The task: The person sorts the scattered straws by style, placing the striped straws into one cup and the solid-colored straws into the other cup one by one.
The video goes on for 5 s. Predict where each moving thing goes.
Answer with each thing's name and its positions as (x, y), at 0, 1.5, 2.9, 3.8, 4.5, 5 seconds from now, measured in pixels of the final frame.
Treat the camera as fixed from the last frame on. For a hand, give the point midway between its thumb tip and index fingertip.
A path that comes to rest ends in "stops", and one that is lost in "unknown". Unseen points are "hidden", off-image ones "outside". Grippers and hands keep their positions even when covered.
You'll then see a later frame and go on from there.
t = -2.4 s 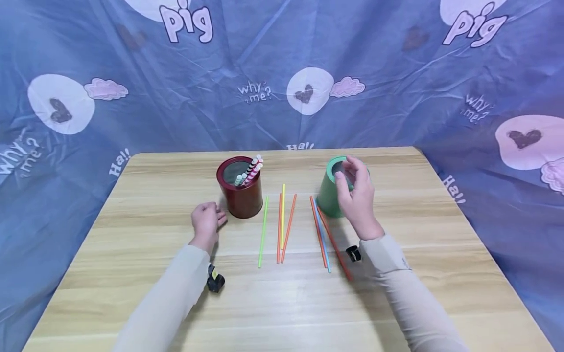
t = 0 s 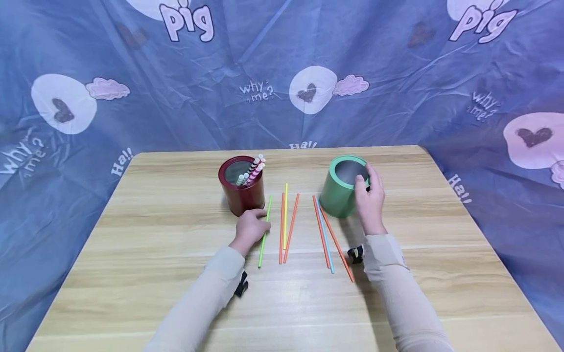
green straw: (265, 232) (302, 197) (324, 146) (335, 160) (338, 172) (338, 172)
left hand: (272, 220) (307, 184) (329, 143) (344, 161) (334, 168) (315, 180)

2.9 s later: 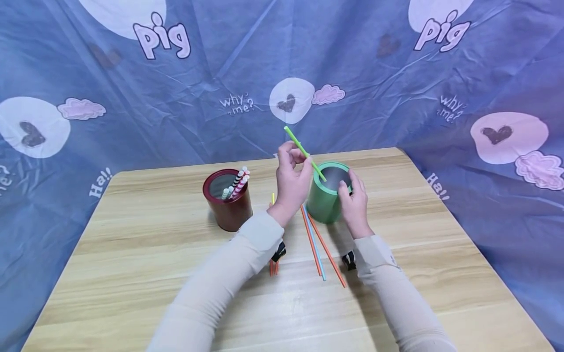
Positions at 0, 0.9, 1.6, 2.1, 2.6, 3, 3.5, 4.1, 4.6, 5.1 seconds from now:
green straw: (305, 154) (317, 167) (320, 178) stops
orange straw: (271, 266) (271, 266) (271, 266) (271, 266) (271, 266) (271, 266) (271, 266) (274, 240) stops
orange straw: (277, 267) (277, 267) (277, 267) (277, 267) (277, 267) (277, 267) (277, 267) (293, 239) (298, 240) (298, 240)
left hand: (309, 151) (325, 167) (316, 174) (299, 188) (281, 205) (275, 214) (276, 218) stops

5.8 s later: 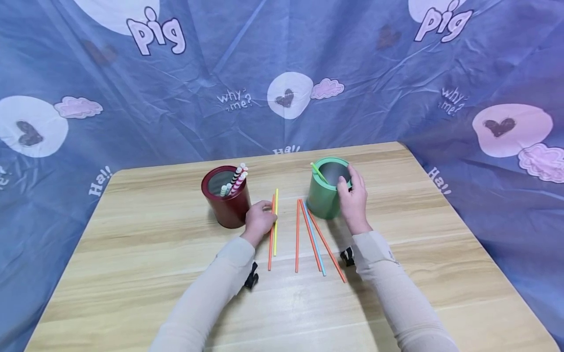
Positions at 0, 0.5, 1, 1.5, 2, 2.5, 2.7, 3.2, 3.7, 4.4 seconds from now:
orange straw: (271, 233) (277, 230) (282, 215) (284, 194) (286, 180) (289, 161) (291, 158) (299, 159) (311, 164) (318, 171)
left hand: (279, 213) (285, 208) (288, 192) (288, 174) (286, 158) (285, 150) (287, 147) (294, 148) (310, 154) (317, 161)

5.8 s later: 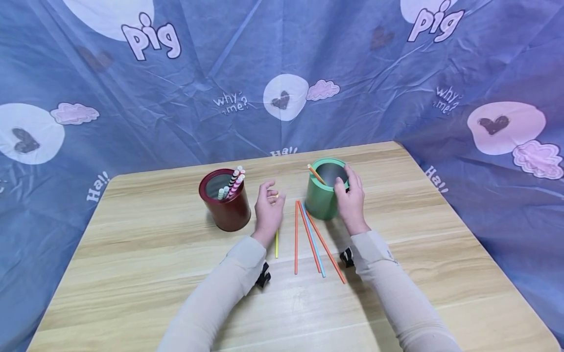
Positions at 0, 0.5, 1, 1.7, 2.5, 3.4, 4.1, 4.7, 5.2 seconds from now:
yellow straw: (277, 235) (277, 235) (277, 224) (273, 226) (271, 223) (279, 220) (285, 201) (289, 183) (285, 164)
left hand: (284, 188) (280, 202) (280, 207) (280, 214) (277, 211) (282, 206) (286, 190) (287, 172) (283, 156)

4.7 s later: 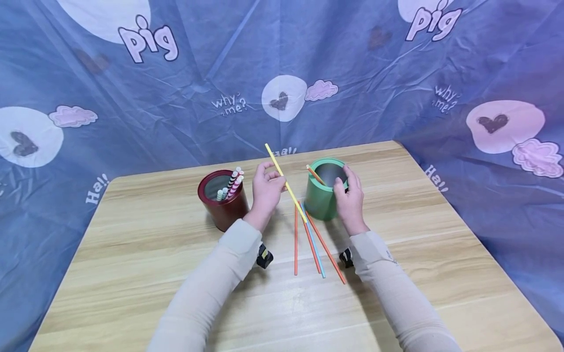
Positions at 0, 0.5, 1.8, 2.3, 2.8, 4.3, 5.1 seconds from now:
yellow straw: (286, 184) (282, 165) (295, 159) (302, 166) (315, 175) stops
left hand: (285, 172) (281, 156) (295, 154) (304, 162) (310, 172) (300, 217) (302, 219)

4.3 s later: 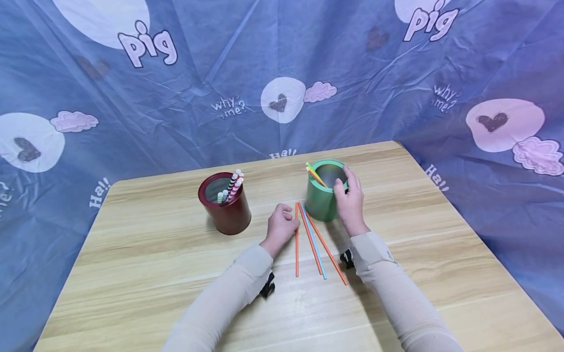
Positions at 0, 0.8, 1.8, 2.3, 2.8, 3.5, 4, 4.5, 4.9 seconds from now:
orange straw: (297, 240) (297, 240) (294, 240) (293, 238) (293, 230) (297, 218) (299, 204) (294, 188) (290, 172)
left hand: (300, 218) (302, 221) (304, 218) (302, 216) (295, 213) (296, 199) (295, 181) (291, 169) (285, 159)

